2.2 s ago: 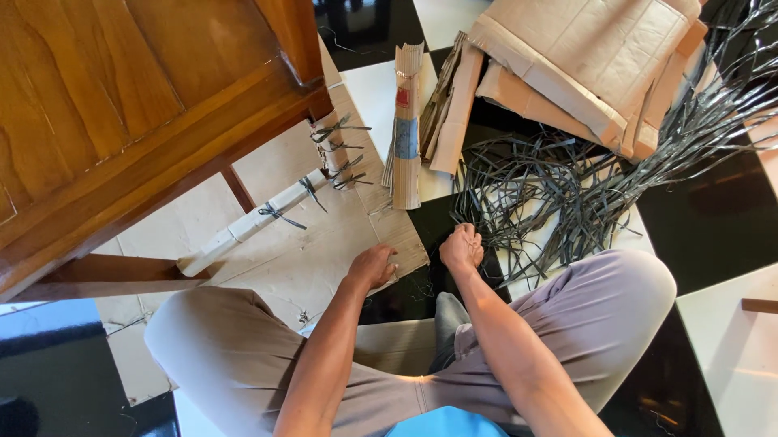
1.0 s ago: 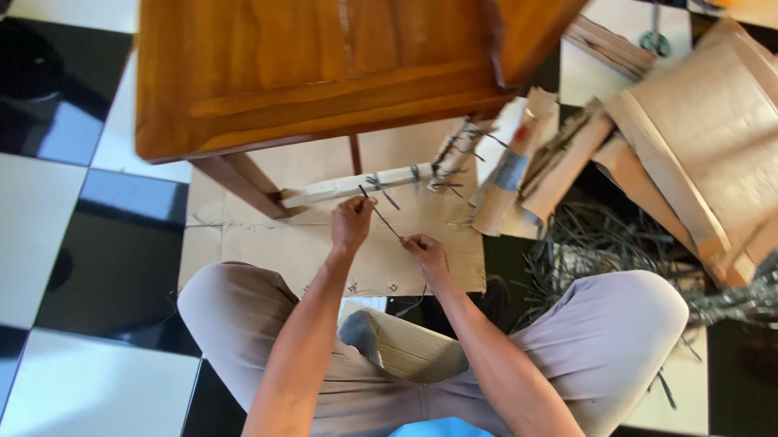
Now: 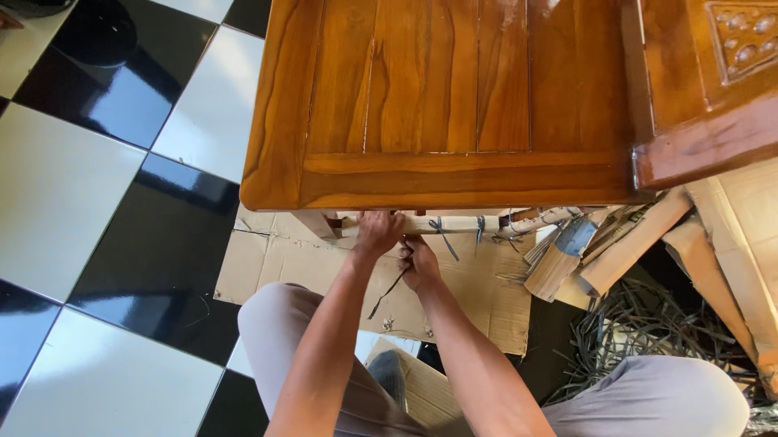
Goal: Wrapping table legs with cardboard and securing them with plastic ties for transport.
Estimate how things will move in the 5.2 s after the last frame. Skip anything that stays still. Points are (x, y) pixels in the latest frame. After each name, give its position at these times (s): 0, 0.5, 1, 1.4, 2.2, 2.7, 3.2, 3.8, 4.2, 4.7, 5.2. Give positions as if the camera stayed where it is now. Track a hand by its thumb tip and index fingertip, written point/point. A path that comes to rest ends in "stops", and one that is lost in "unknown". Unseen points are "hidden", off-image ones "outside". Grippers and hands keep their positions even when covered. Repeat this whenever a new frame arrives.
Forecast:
black plastic tie strip: (402, 269) (403, 272) (405, 248) (407, 220) (408, 217) (404, 223) (402, 228) (401, 238) (401, 242) (398, 239) (395, 227)
right hand: (408, 241)/(407, 233) (405, 241)/(402, 234) (404, 251)/(402, 252) (411, 215)/(409, 225) (422, 192)/(420, 201) (413, 237)/(415, 229) (397, 233)/(392, 238) (398, 246)/(397, 245) (400, 247)/(397, 244) (398, 245)/(395, 240) (402, 238)/(400, 234)

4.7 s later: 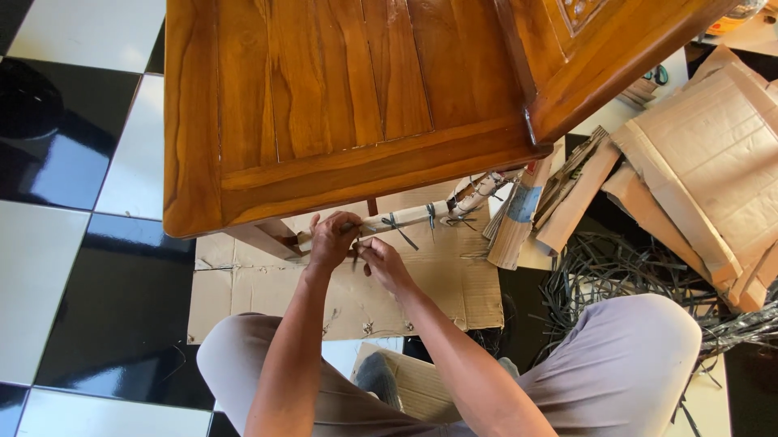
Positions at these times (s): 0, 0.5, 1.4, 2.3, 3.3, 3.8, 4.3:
black plastic tie strip: (356, 245) (349, 235) (364, 227) stops
left hand: (359, 231)/(360, 226) (362, 232)/(362, 226) (360, 233)/(361, 226) (358, 228)/(357, 230) (366, 233)/(356, 230) (355, 222)/(353, 222) (350, 218)/(349, 218)
right hand: (356, 251)/(353, 248) (356, 243)/(353, 240) (364, 232)/(363, 231) (362, 233)/(360, 239) (370, 228)/(366, 232) (366, 235)/(367, 234) (368, 246)/(363, 243)

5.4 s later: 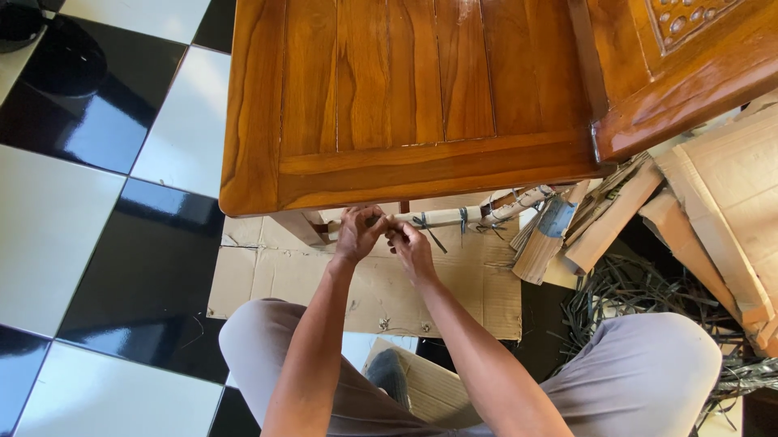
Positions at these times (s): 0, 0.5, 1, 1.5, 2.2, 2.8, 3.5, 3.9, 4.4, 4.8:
right hand: (389, 231)/(384, 226) (393, 223)/(392, 225) (397, 224)/(399, 229) (395, 221)/(396, 219) (392, 224)/(391, 221) (390, 227)/(390, 222) (390, 223)/(391, 218) (387, 227)/(390, 224) (388, 237)/(389, 239) (386, 245)/(388, 246)

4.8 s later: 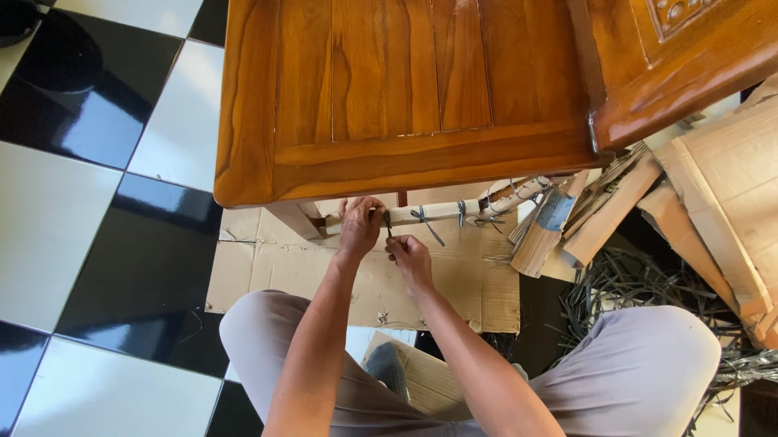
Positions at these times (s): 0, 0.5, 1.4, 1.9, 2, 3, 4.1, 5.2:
black plastic tie strip: hidden hidden hidden hidden hidden (548, 297) (507, 280) (411, 264)
left hand: (383, 211)/(383, 212) (386, 212)/(391, 207) (468, 290)/(466, 286) (482, 302)/(480, 299) (482, 302)/(481, 299) (484, 302)/(482, 299) (505, 277)/(501, 278) (407, 251)/(405, 251)
right hand: (387, 242)/(388, 244) (420, 292)/(420, 293) (476, 295)/(474, 292) (537, 309)/(539, 306) (536, 310)/(540, 306) (537, 312)/(539, 300) (507, 288)/(506, 285) (415, 273)/(410, 273)

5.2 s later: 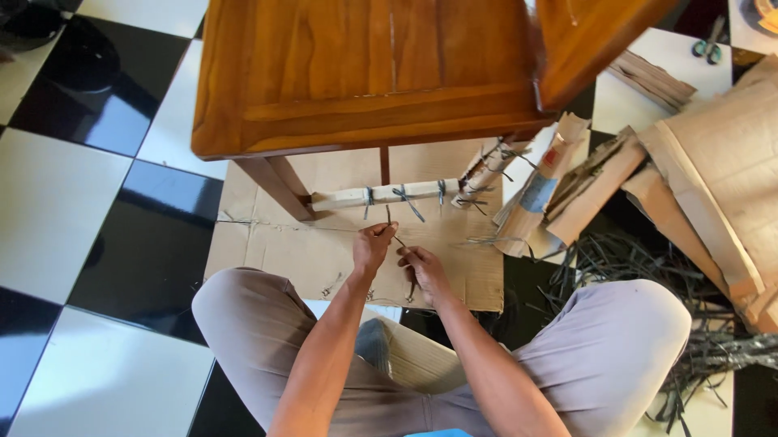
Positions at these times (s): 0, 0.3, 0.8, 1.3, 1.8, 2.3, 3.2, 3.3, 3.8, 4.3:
black plastic tie strip: (400, 243) (379, 252) (354, 231) (348, 247) (349, 248) (347, 247) (341, 194) (345, 194) (346, 190) (342, 199)
left hand: (396, 230)/(394, 230) (355, 210)/(355, 208) (326, 207)/(330, 190) (341, 195)/(335, 204) (339, 191)/(327, 200) (335, 188)/(326, 200) (333, 192)/(335, 195) (334, 191)/(337, 191) (339, 196)/(343, 189) (342, 201)/(342, 190)
right hand: (403, 250)/(399, 252) (390, 257)/(387, 260) (352, 232)/(353, 235) (342, 211)/(339, 212) (343, 217)/(338, 216) (342, 214)/(338, 219) (340, 174)/(339, 183) (342, 176)/(344, 185) (371, 162)/(349, 172) (351, 207)/(348, 208)

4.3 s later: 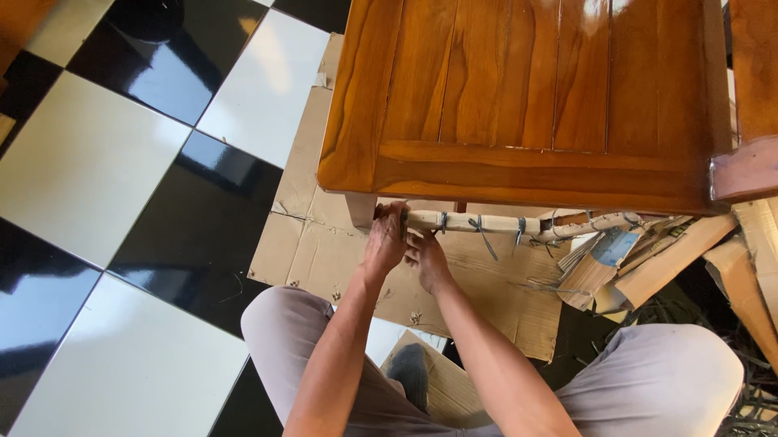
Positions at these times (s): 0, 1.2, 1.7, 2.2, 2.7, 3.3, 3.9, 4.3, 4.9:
black plastic tie strip: (405, 218) (408, 228) (408, 235) (411, 224) (417, 217) (408, 213) (407, 221) (403, 221) (401, 226)
left hand: (405, 221)/(408, 209) (406, 221)/(410, 216) (406, 223)/(413, 218) (406, 221)/(410, 218) (405, 220)/(409, 218) (405, 219)/(410, 215) (405, 222)/(404, 228) (399, 215)/(397, 213) (397, 210)/(395, 210)
right hand: (415, 229)/(408, 227) (404, 244)/(405, 239) (407, 245)/(404, 243) (413, 226)/(412, 224) (409, 226)/(408, 222) (408, 225)/(404, 223) (407, 232)/(403, 225) (408, 230)/(408, 226) (407, 241)/(403, 233)

